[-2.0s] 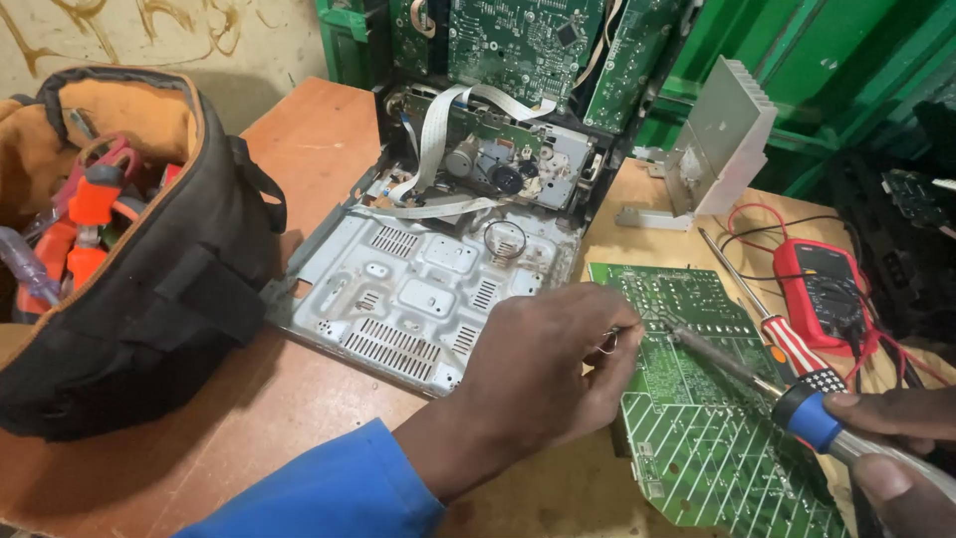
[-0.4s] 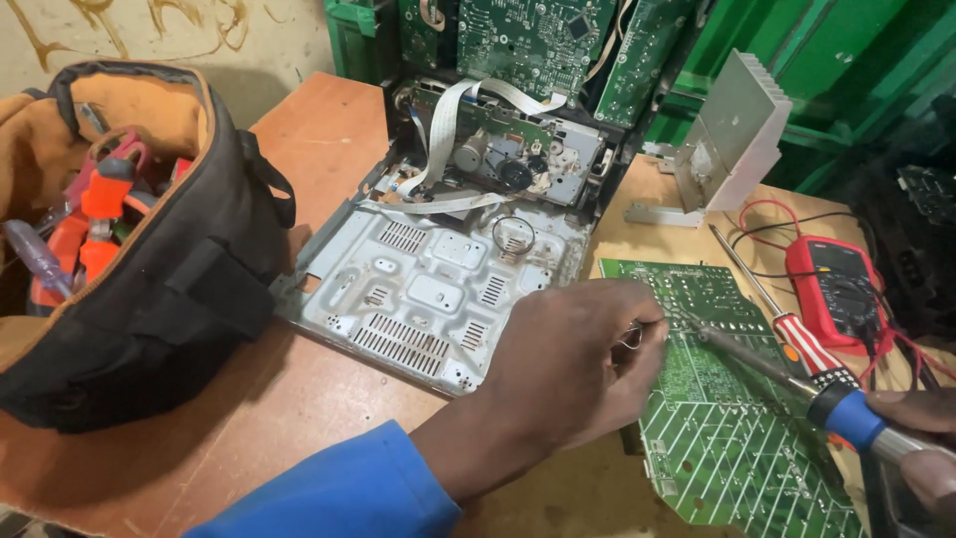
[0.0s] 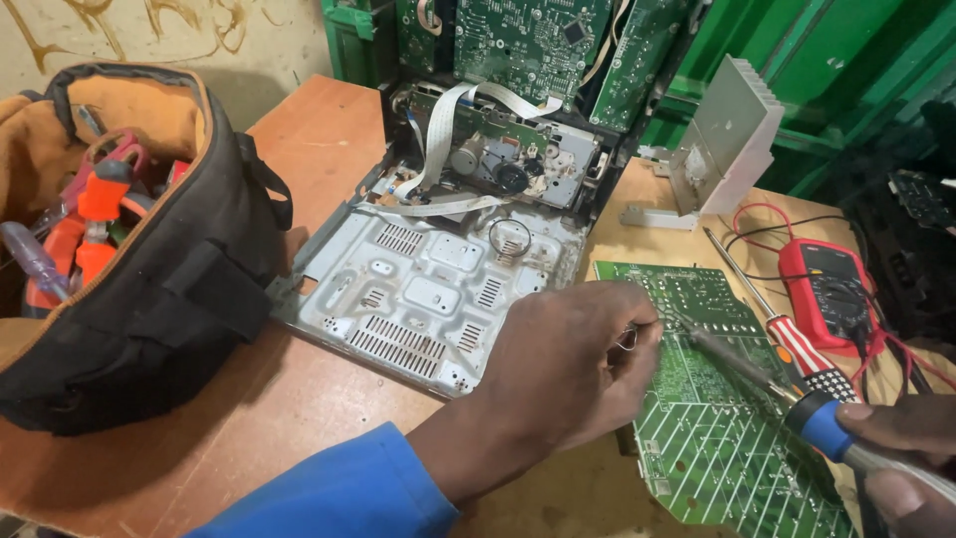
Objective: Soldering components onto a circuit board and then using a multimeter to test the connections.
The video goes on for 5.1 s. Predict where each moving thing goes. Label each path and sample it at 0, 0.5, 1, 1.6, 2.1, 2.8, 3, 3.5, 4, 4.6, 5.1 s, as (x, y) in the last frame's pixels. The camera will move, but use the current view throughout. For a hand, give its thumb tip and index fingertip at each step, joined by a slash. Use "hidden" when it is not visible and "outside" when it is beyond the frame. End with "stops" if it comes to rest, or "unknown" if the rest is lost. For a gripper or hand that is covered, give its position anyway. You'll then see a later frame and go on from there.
blue and grey soldering iron: (823, 426) (820, 421) (857, 410) (832, 413) (836, 423) (829, 420) (842, 416) (825, 425) (821, 416) (859, 411) (835, 416)
coiled solder wire: (626, 339) (624, 336) (633, 327) (634, 340) (636, 339) (629, 336) (632, 335) (632, 320) (646, 294) (647, 328) (647, 332)
left hand: (643, 338)/(641, 351) (642, 334)/(642, 342) (655, 324)/(638, 334) (653, 333)/(650, 337) (657, 332)/(648, 338) (655, 328)/(647, 335) (656, 329)/(646, 329) (656, 320)/(650, 323) (681, 286)/(671, 301) (681, 322)/(671, 335) (680, 327)/(672, 343)
right hand: (875, 453)/(842, 406) (879, 463)/(845, 402) (925, 445)/(886, 397) (893, 449)/(856, 398) (897, 466)/(856, 409) (892, 470)/(855, 406) (905, 453)/(860, 404) (880, 475)/(848, 409) (881, 470)/(841, 412) (934, 447)/(892, 401) (900, 465)/(865, 405)

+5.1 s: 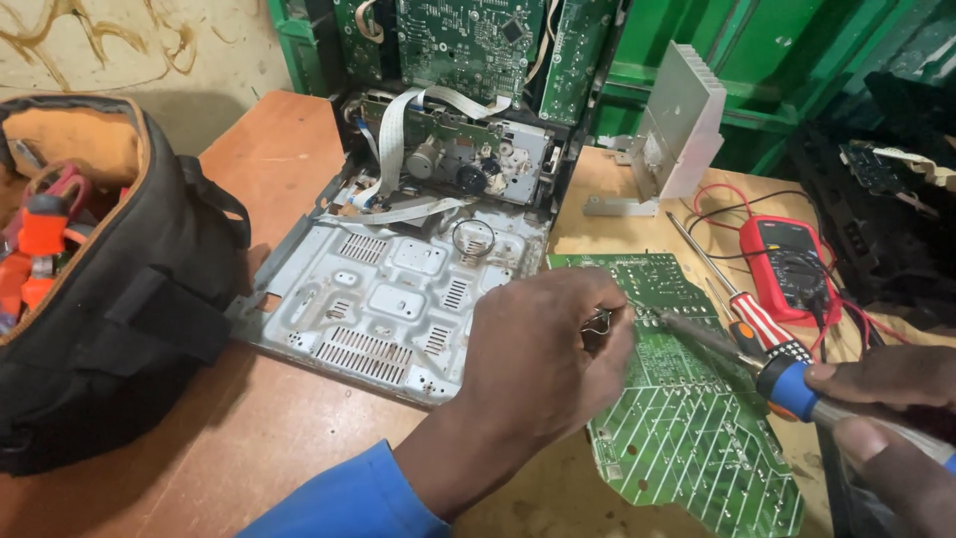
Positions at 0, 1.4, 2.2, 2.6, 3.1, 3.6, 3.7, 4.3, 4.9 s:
blue and grey soldering iron: (792, 389) (800, 389) (808, 387) (830, 384) (802, 386) (799, 396) (803, 395) (801, 393) (790, 397)
left hand: (628, 316)/(622, 332) (629, 317)/(620, 335) (630, 310)/(620, 326) (635, 318)/(623, 321) (636, 318)/(629, 323) (637, 318)/(634, 319) stops
right hand: (853, 430)/(818, 376) (857, 427)/(823, 379) (869, 411)/(829, 380) (897, 417)/(859, 370) (860, 422)/(830, 377) (856, 441)/(827, 382) (858, 437)/(827, 380) (855, 432)/(824, 381) (839, 451)/(809, 397)

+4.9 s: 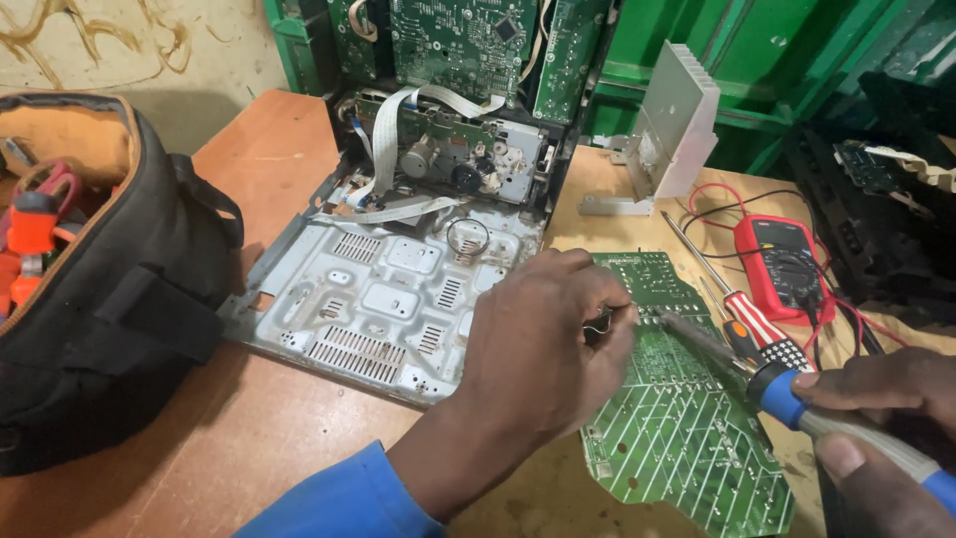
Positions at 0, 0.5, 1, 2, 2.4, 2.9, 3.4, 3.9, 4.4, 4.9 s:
blue and grey soldering iron: (781, 396) (815, 373) (799, 375) (795, 383) (798, 386) (786, 394) (793, 385) (826, 376) (810, 375) (805, 381)
coiled solder wire: (597, 321) (606, 320) (616, 318) (622, 322) stops
left hand: (631, 318)/(627, 315) (615, 289)/(597, 299) (644, 316)/(623, 330) (634, 325)/(625, 339) (630, 327)/(624, 342) (626, 331)/(625, 345) (641, 289)/(626, 302) (640, 322)/(631, 333) (637, 326)/(626, 338) (636, 326)/(629, 341)
right hand: (829, 449)/(800, 395) (881, 403)/(850, 359) (856, 403)/(827, 369) (851, 424)/(818, 378) (853, 427)/(821, 383) (833, 440)/(806, 396) (850, 423)/(814, 383) (890, 407)/(870, 363) (870, 405)/(850, 370) (860, 422)/(836, 380)

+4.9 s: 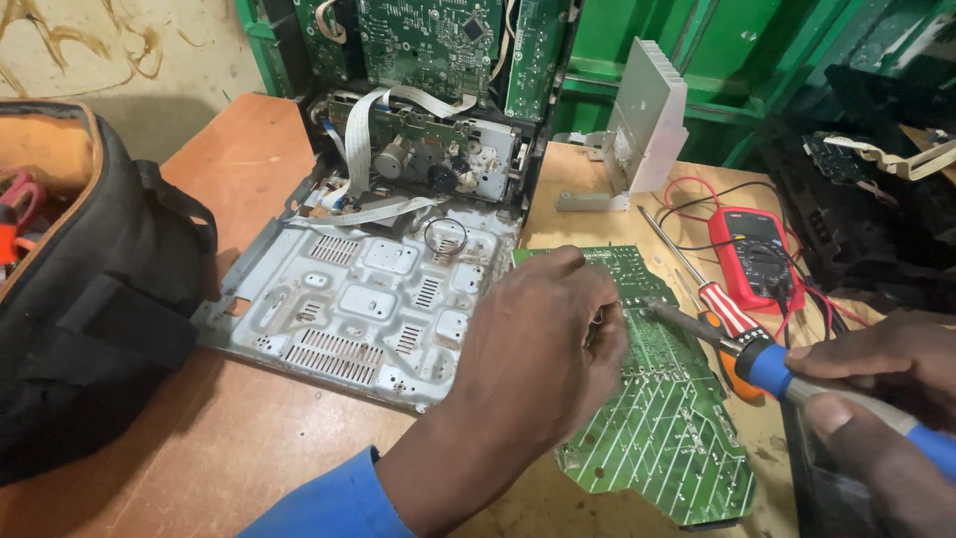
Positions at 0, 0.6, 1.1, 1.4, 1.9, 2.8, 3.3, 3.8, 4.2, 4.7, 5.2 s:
blue and grey soldering iron: (769, 369) (767, 371) (769, 369) (767, 371) (793, 355) (775, 368) (779, 363) (778, 364) (778, 363) (770, 373) (812, 356)
left hand: (603, 320)/(596, 335) (601, 319)/(594, 338) (605, 319)/(598, 335) (606, 318)/(597, 341) (605, 308)/(599, 332) (613, 316)/(604, 342) (615, 314)/(608, 337) (621, 318)/(605, 340) (620, 317)/(609, 344) (624, 315)/(607, 341) (629, 308)/(618, 325)
right hand: (821, 407)/(798, 367) (816, 402)/(800, 370) (813, 400)/(799, 371) (816, 404)/(798, 371) (849, 374)/(828, 342) (826, 398)/(800, 369) (826, 386)/(803, 365) (821, 391)/(804, 372) (827, 393)/(805, 370) (814, 411)/(793, 388) (868, 381)/(850, 344)

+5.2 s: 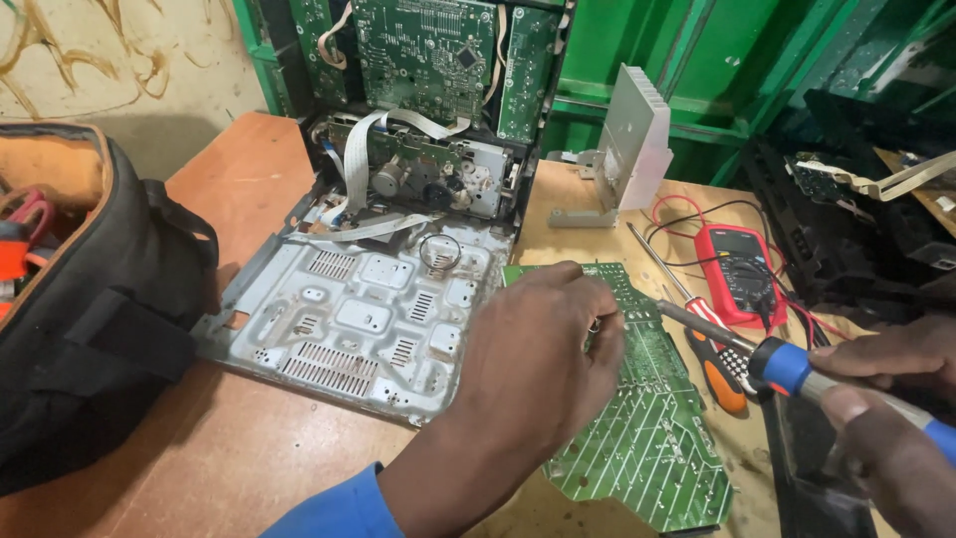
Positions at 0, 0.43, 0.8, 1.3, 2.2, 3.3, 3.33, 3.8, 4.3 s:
blue and grey soldering iron: (786, 368) (772, 372) (760, 379) (765, 374) (769, 372) (768, 370) (768, 371) (770, 370) (788, 363)
coiled solder wire: (593, 327) (610, 324) (618, 321) (629, 317) (636, 317) (634, 317) (635, 317) hidden hidden
left hand: (610, 322)/(600, 338) (614, 327)/(602, 351) (615, 327)/(604, 350) (613, 327)/(604, 358) (614, 327)/(602, 366) (617, 326)/(608, 361) (620, 327)/(608, 359) (621, 326)/(606, 353) (616, 329)/(607, 329)
right hand: (837, 392)/(820, 356) (819, 398)/(802, 375) (806, 409)/(786, 383) (815, 399)/(790, 378) (816, 394)/(804, 373) (817, 395)/(801, 374) (818, 396)/(802, 375) (817, 391)/(803, 372) (844, 381)/(824, 357)

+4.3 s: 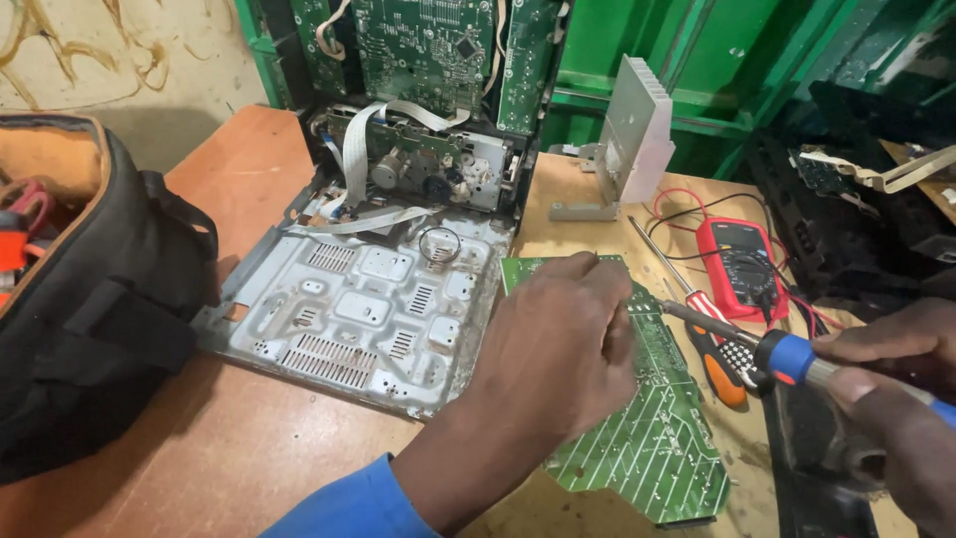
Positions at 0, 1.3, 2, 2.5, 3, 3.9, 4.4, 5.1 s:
blue and grey soldering iron: (790, 357) (778, 361) (774, 371) (774, 371) (782, 369) stops
left hand: (616, 322)/(607, 322) (610, 313)/(609, 333) (591, 331)/(604, 334) (590, 332)/(604, 337) (591, 335)/(604, 339) (565, 257)/(598, 247) (554, 259)/(568, 244) (559, 245)/(571, 226)
right hand: (847, 376)/(827, 352) (827, 384)/(811, 365) (815, 406)/(798, 378) (818, 413)/(796, 373) (837, 406)/(813, 369) (832, 405)/(811, 365) unknown

